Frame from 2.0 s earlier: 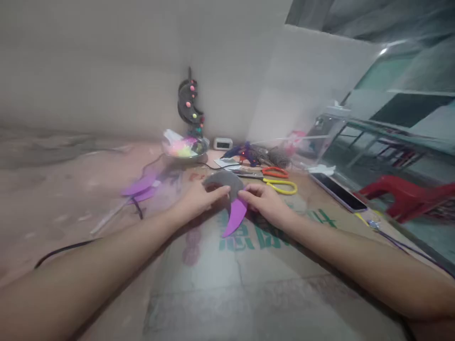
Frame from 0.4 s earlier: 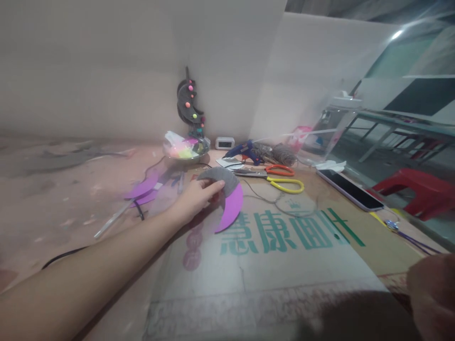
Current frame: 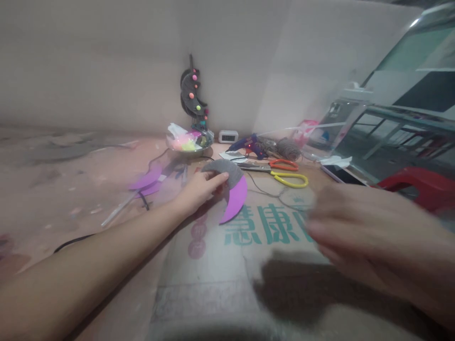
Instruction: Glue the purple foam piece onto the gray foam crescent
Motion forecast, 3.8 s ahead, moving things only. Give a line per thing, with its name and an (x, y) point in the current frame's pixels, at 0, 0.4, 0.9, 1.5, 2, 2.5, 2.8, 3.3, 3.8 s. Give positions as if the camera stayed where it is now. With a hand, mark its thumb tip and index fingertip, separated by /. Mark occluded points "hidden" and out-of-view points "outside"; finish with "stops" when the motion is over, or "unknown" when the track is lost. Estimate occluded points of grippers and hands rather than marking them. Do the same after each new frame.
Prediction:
left hand: (229, 175)/(223, 188) (230, 175)/(224, 187) (235, 182)/(229, 194) (232, 179)/(226, 190) (230, 175)/(224, 187) (240, 185)/(233, 194) (239, 185)/(231, 193) (238, 182)/(229, 191) (237, 181)/(229, 192)
right hand: (290, 228)/(291, 230) (249, 183)/(254, 197) (250, 179)/(252, 189) (255, 172)/(250, 189) (248, 180)/(252, 198) (242, 192)/(245, 200) stops

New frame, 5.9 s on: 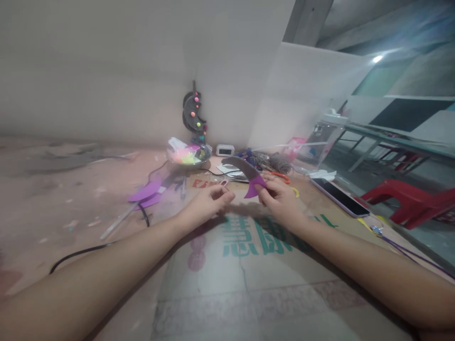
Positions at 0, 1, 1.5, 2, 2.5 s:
gray and purple foam crescent: (251, 175) (232, 187) (234, 187) (235, 190) (234, 191)
left hand: (236, 193)/(228, 201) (221, 185)/(219, 196) (224, 186)/(224, 197) (228, 187)/(225, 192) (226, 186)/(226, 190)
right hand: (257, 186)/(254, 195) (260, 192)/(267, 201) (252, 188)/(252, 174) (260, 178)/(258, 171) (246, 167)/(248, 160)

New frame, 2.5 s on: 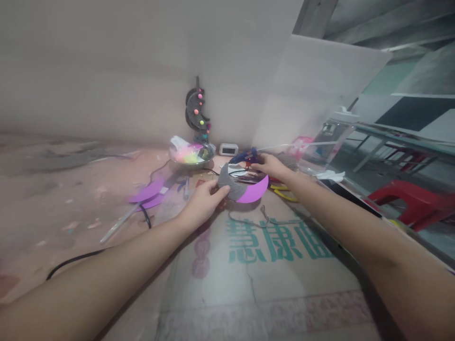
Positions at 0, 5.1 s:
dark blue hot glue gun: (247, 157) (274, 192)
right hand: (251, 167)/(252, 160) (265, 197)/(268, 190)

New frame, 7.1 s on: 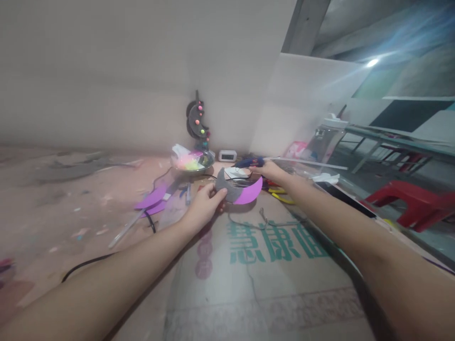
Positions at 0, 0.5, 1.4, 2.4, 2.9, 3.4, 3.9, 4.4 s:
gray and purple foam crescent: (236, 194) (236, 195) (231, 187) (243, 197) (245, 201) (245, 199) (249, 202) (253, 208)
left hand: (229, 190)/(225, 194) (229, 189)/(225, 193) (228, 190)/(224, 190) (239, 204)/(234, 195) (241, 209)/(235, 199) (239, 206)/(235, 199) (242, 211)/(238, 205) (248, 217)/(242, 212)
right hand: (250, 169)/(250, 170) (257, 172)/(258, 168) (230, 210)/(230, 214) (257, 191)/(259, 196) (257, 190)/(259, 197) (260, 192)/(260, 198) stops

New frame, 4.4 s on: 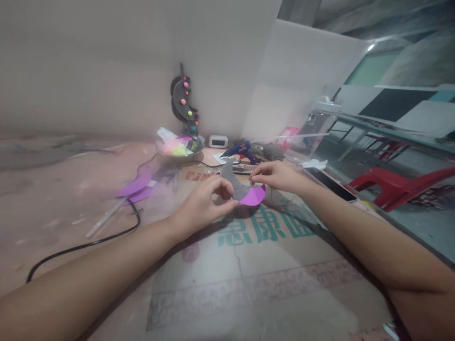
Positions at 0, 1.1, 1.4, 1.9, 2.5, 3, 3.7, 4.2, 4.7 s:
gray and purple foam crescent: (242, 192) (235, 177) (234, 178) (229, 189) (229, 193) (230, 194) (236, 191) stops
left hand: (236, 201)/(231, 196) (225, 186)/(221, 174) (220, 176)/(217, 177) (221, 177)/(221, 187) (223, 181)/(223, 191) (223, 182)/(224, 193) (230, 195)/(229, 171) (229, 191)/(231, 187) (223, 180)/(228, 174)
right hand: (252, 180)/(251, 182) (246, 175)/(246, 179) (242, 179)/(241, 181) (252, 171)/(245, 172) (240, 191)/(236, 190) (239, 190)/(237, 192) (237, 190)/(239, 195) (235, 191)/(239, 199) (235, 194)/(239, 198)

